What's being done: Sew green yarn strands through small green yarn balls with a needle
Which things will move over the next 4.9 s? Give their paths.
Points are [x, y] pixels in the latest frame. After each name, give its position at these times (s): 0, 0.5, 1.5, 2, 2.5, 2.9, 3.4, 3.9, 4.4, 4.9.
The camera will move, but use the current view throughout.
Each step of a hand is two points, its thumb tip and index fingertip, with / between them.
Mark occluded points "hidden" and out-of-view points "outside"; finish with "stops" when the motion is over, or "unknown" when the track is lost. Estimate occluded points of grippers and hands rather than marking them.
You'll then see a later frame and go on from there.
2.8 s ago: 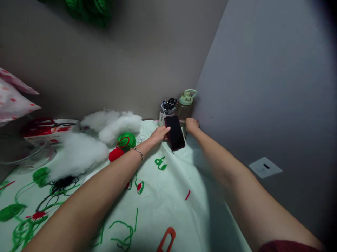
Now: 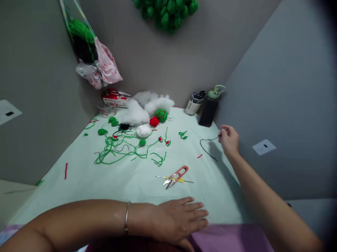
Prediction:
black yarn strand: [201, 143] [185, 164] [180, 147] [178, 142] [178, 141] [177, 141] [178, 142] [179, 141] stops
left hand: [197, 250]/[211, 224] [184, 162]/[184, 143] [173, 168]/[177, 151] [158, 152]/[156, 152] [153, 147]/[149, 147] [150, 150]/[146, 149] [148, 152]/[149, 147] [147, 153]/[148, 146] [146, 153]/[147, 148] [140, 153]/[143, 152]
right hand: [221, 128]/[220, 124] [191, 142]/[185, 142] [186, 143]/[179, 143] [204, 129]/[204, 129] [206, 129]/[206, 130] [209, 129]/[209, 130] [211, 129]/[211, 130] [213, 128]/[212, 130] [215, 128]/[214, 130] [224, 130]/[223, 132]

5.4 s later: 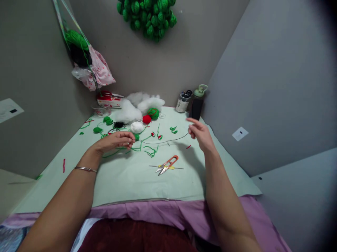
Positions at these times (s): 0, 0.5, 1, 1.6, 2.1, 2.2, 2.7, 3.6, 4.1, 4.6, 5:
black yarn strand: [167, 141] [164, 144] [164, 149] [154, 146] [154, 147] [152, 147] [150, 147] [152, 145] [158, 147] [156, 150] [156, 151]
orange thread snips: [168, 165] [169, 159] [181, 155] [198, 150] stops
yellow-handled crochet hook: [166, 167] [165, 161] [186, 149] stops
left hand: [133, 141]/[133, 141] [138, 141]/[138, 142] [151, 148]/[151, 149] [150, 147]/[151, 144] [152, 145]/[150, 147] [150, 141]/[146, 146] [151, 138]/[151, 138] [149, 139]/[144, 139] [151, 138]/[149, 143] [154, 146]/[154, 148] [152, 143]/[147, 144]
right hand: [189, 126]/[185, 123] [175, 160]/[174, 159] [172, 136]/[169, 138] [155, 142]/[156, 145] [155, 143]/[155, 146] [154, 144]/[155, 147] [151, 147]/[148, 148] [155, 142]/[155, 145] [158, 139]/[158, 142] [154, 142]/[154, 144] [153, 142]/[153, 145]

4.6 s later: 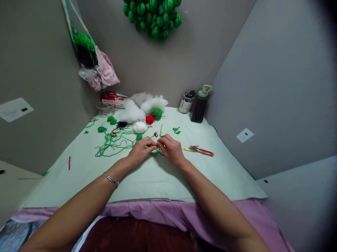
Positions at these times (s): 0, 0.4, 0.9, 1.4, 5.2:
black yarn strand: [160, 150] [160, 151] [162, 150] [161, 149] [152, 143]
white stuffing clump: [131, 112] [131, 112] [131, 112] [131, 112] [145, 97]
left hand: [157, 146]/[157, 148] [156, 144]/[151, 144] [152, 138]/[149, 136] [153, 136]/[153, 139] [146, 100]/[143, 91]

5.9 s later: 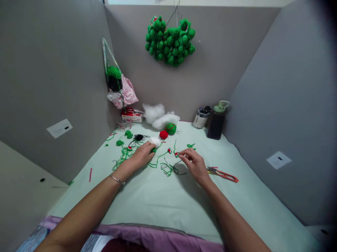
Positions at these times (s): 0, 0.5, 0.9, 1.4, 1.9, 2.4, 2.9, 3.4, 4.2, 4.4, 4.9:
black yarn strand: [176, 169] [179, 173] [179, 176] [176, 178] [177, 174] [175, 175] stops
small green yarn ball: [154, 149] [162, 149] [166, 154] [169, 158] [171, 152] [168, 155] [168, 157] [168, 158] [171, 162] stops
thin sewing needle: [176, 154] [170, 155] [169, 160] [171, 162] [172, 156] [170, 159] hidden hidden hidden hidden [173, 156]
left hand: [154, 152]/[157, 148] [159, 146]/[162, 146] [164, 151]/[164, 151] [170, 156]/[167, 153] [158, 144]/[155, 155] [168, 155]/[166, 150] [170, 160]/[169, 153] [170, 161]/[167, 154] [174, 166]/[170, 158] [174, 166]/[171, 159] [173, 163]/[171, 157]
right hand: [180, 154]/[179, 156] [175, 158]/[171, 158] [171, 163]/[171, 166] [171, 163]/[172, 167] [174, 159]/[173, 159] [171, 161]/[170, 161] [170, 164]/[171, 166] [172, 164]/[172, 164] [171, 166]/[171, 161] [173, 166]/[171, 159] [175, 160]/[173, 158]

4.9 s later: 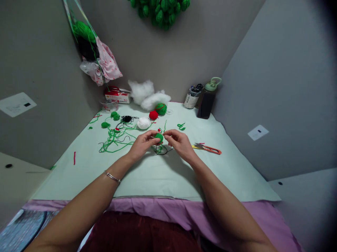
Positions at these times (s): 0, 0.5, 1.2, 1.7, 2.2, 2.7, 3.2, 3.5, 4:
black yarn strand: [162, 152] [170, 148] [186, 135] [177, 142] [171, 150] [171, 148] [162, 151] [168, 141] [162, 141]
small green yarn ball: [158, 138] [163, 147] [156, 142] [159, 142] [163, 148] [163, 146] [156, 134] [154, 133] [153, 131]
thin sewing needle: [163, 134] hidden hidden hidden hidden hidden hidden hidden [162, 145]
left hand: [162, 140]/[161, 136] [166, 149]/[164, 147] [157, 137]/[160, 140] [160, 137]/[164, 140] [162, 148]/[167, 146] [165, 149]/[162, 143] [160, 139]/[155, 131] [157, 136]/[155, 129] [156, 135]/[153, 127]
right hand: [164, 138]/[162, 136] [175, 129]/[176, 131] [219, 120]/[217, 119] [186, 122]/[185, 123] [170, 146]/[170, 152] [171, 137]/[173, 145] [162, 142]/[158, 146] [170, 133]/[166, 138] [162, 140]/[163, 143]

